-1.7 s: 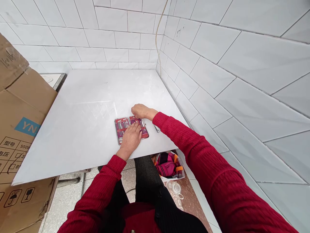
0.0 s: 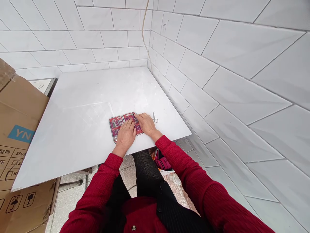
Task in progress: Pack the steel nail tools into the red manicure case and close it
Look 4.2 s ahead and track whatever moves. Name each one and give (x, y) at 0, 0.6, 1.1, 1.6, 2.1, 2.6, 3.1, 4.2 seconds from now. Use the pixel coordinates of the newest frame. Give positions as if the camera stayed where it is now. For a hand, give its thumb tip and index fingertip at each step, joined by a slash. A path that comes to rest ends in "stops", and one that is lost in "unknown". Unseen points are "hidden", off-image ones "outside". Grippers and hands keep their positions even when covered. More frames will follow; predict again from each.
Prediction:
left hand: (135, 128)/(135, 122) (132, 131)/(134, 124) (135, 130)/(135, 125) (126, 136)/(127, 131) (118, 144)/(118, 138) stops
right hand: (139, 120)/(134, 115) (137, 123)/(134, 123) (137, 124)/(134, 125) (141, 122)/(135, 123) (150, 118)/(146, 116) (158, 121)/(157, 121) (156, 120)/(157, 120) (151, 125)/(151, 126)

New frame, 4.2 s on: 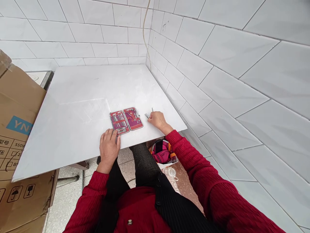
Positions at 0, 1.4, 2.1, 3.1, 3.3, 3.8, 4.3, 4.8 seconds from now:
large steel nail clipper: (148, 116) (132, 121) (129, 128) (132, 122) (130, 122) (130, 121) (128, 118) (128, 118)
left hand: (119, 136)/(118, 131) (119, 137)/(118, 131) (126, 125)/(129, 132) (118, 129)/(121, 129) (117, 131)/(119, 130) stops
right hand: (150, 119)/(150, 120) (134, 124)/(134, 122) (129, 131)/(131, 126) (133, 126)/(133, 126) (131, 124)/(132, 126) (131, 123)/(132, 124) (128, 120)/(128, 118) (128, 121)/(126, 118)

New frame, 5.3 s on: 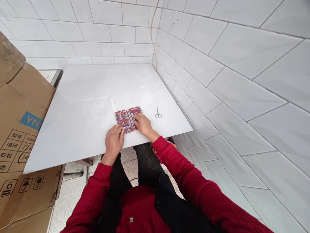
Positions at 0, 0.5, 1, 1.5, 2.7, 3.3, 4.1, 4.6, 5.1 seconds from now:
small steel scissors: (158, 113) (158, 113) (158, 114) (157, 115) (154, 117) (144, 125) (141, 124) stops
right hand: (134, 122)/(132, 119) (159, 115)/(159, 115) (163, 116)/(160, 116) (162, 116)/(160, 116) (158, 121)/(160, 120) (148, 128)/(150, 129) (141, 128)/(144, 125) (138, 125)/(142, 123) (141, 127)/(140, 127)

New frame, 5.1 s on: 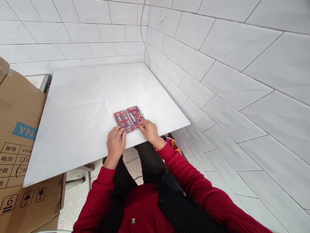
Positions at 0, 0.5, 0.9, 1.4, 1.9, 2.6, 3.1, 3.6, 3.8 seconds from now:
bunch of small steel nail clippers: (128, 129) (128, 129) (128, 129) (128, 129) (125, 133) (132, 128) (99, 130) stops
left hand: (124, 132)/(125, 130) (121, 137)/(122, 133) (121, 137)/(121, 133) (121, 138)/(122, 133) (121, 138)/(122, 133) (120, 139)/(122, 134) stops
right hand: (141, 126)/(140, 126) (143, 131)/(138, 127) (143, 130)/(137, 127) (129, 132)/(125, 128) (130, 131)/(128, 130) (136, 129)/(136, 128) (104, 130)/(107, 128) (118, 120)/(119, 117) (118, 121)/(118, 117)

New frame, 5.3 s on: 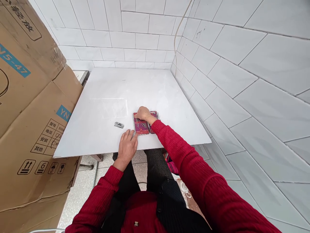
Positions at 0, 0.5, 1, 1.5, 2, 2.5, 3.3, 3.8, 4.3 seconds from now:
bunch of thin steel nail tools: (138, 120) (137, 119) (136, 114) (123, 121) stops
right hand: (136, 117)/(138, 117) (136, 116)/(137, 119) (132, 107)/(134, 110) (119, 119)/(120, 120) (128, 119)/(126, 120) (138, 116)/(140, 116) (136, 118)/(135, 118) (135, 117)/(134, 117) (136, 115)/(137, 117)

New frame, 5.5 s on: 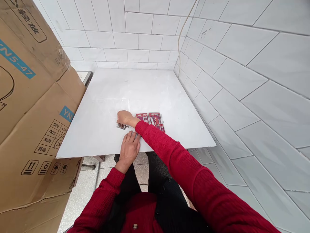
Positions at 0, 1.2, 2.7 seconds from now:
right hand: (120, 122)/(120, 121) (136, 123)/(136, 123) (143, 120)/(146, 120)

